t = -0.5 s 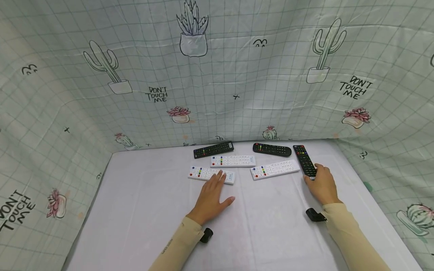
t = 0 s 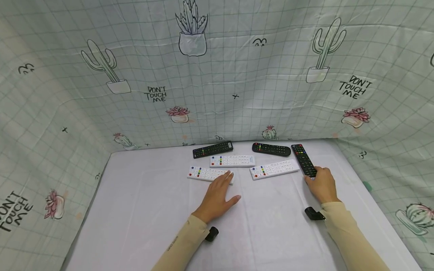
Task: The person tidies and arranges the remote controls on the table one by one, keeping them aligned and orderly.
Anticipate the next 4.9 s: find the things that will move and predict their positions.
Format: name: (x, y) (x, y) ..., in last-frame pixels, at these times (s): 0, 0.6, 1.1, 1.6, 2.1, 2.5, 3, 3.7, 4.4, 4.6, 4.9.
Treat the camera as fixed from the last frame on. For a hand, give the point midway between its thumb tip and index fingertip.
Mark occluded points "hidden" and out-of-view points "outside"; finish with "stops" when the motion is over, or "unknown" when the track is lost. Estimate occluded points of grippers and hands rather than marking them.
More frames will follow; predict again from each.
black remote control: (304, 161) (309, 165) (313, 171) (315, 177) (318, 184) (320, 189) (317, 192) (310, 196) (301, 199) (298, 199) (294, 202)
left hand: (238, 183) (246, 181) (255, 182) unknown
right hand: (311, 172) (316, 177) (321, 184) (325, 190) (330, 197) (334, 201) (334, 202) (327, 203) (318, 204) (316, 204) (311, 205)

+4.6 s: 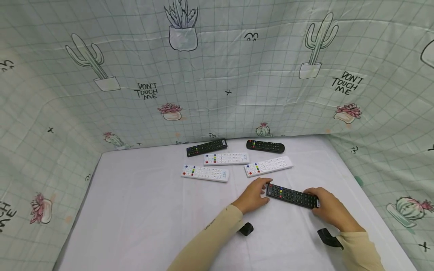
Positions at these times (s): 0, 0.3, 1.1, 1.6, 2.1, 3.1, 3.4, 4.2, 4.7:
black remote control: (292, 196) (288, 198) (275, 200) (263, 202) (251, 203) (229, 205) (225, 206) (213, 208) (211, 210)
left hand: (271, 188) (269, 191) (256, 195) (244, 197) (232, 198) (211, 198) (206, 197) (196, 195) (195, 192)
right hand: (309, 200) (305, 201) (294, 202) (281, 203) (270, 203) (248, 208) (244, 210) (233, 216) (227, 221)

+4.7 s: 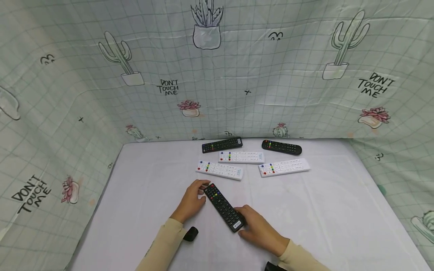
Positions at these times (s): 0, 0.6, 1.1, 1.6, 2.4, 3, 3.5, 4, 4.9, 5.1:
black remote control: (224, 207) (222, 207) (220, 208) (215, 211) (200, 214) (192, 216) (189, 216) stops
left hand: (209, 188) (210, 187) (211, 187) (208, 188) (199, 188) (192, 191) (190, 193) (190, 192) (193, 180) (193, 175)
right hand: (239, 218) (235, 219) (232, 220) (226, 222) (209, 226) (201, 227) (196, 228) (195, 229) (218, 210) (230, 199)

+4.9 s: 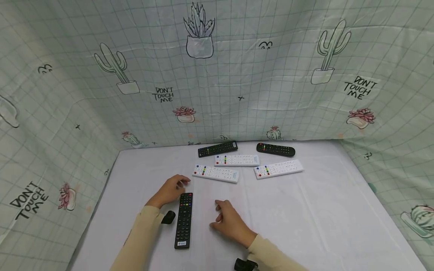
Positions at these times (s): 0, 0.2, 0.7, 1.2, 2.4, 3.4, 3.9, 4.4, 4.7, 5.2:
white remote control: (216, 174) (216, 174) (216, 174) (216, 174) (216, 174) (217, 181) (218, 184) (219, 190) (220, 196) (219, 205)
left hand: (189, 184) (190, 179) (193, 172) (194, 169) (197, 170) (198, 174) (200, 175) (204, 176) (206, 179) (210, 182)
right hand: (215, 212) (227, 201) (242, 183) (245, 179) (238, 176) (237, 188) (238, 194) (237, 203) (236, 209) (232, 220)

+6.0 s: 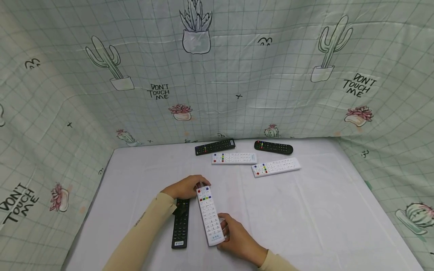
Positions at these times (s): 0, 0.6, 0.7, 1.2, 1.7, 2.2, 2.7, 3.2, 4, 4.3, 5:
white remote control: (210, 215) (205, 218) (205, 218) stops
left hand: (205, 188) (204, 190) (204, 190) (204, 190) (204, 190) (216, 182) (229, 174) (238, 173) (247, 174) (249, 175) (254, 174)
right hand: (220, 229) (215, 232) (215, 232) (213, 232) (212, 231) (229, 215) (254, 196) (273, 181) (294, 167) (296, 166) (296, 164)

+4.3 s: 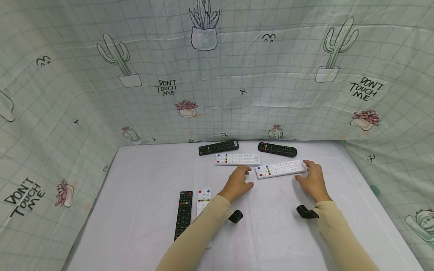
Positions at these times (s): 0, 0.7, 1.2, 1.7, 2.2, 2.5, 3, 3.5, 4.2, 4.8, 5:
white remote control: (279, 169) (279, 169) (279, 169) (280, 173) (278, 179) (275, 183) (270, 186) (264, 191) (256, 200) (248, 207) (246, 209)
left hand: (253, 176) (257, 175) (258, 174) (260, 175) (256, 176) (253, 177) (246, 180) (242, 181) (235, 184) stops
right hand: (300, 168) (300, 167) (298, 166) (300, 169) (300, 178) (297, 185) (290, 191) (284, 200) (274, 213) (265, 221) (262, 224)

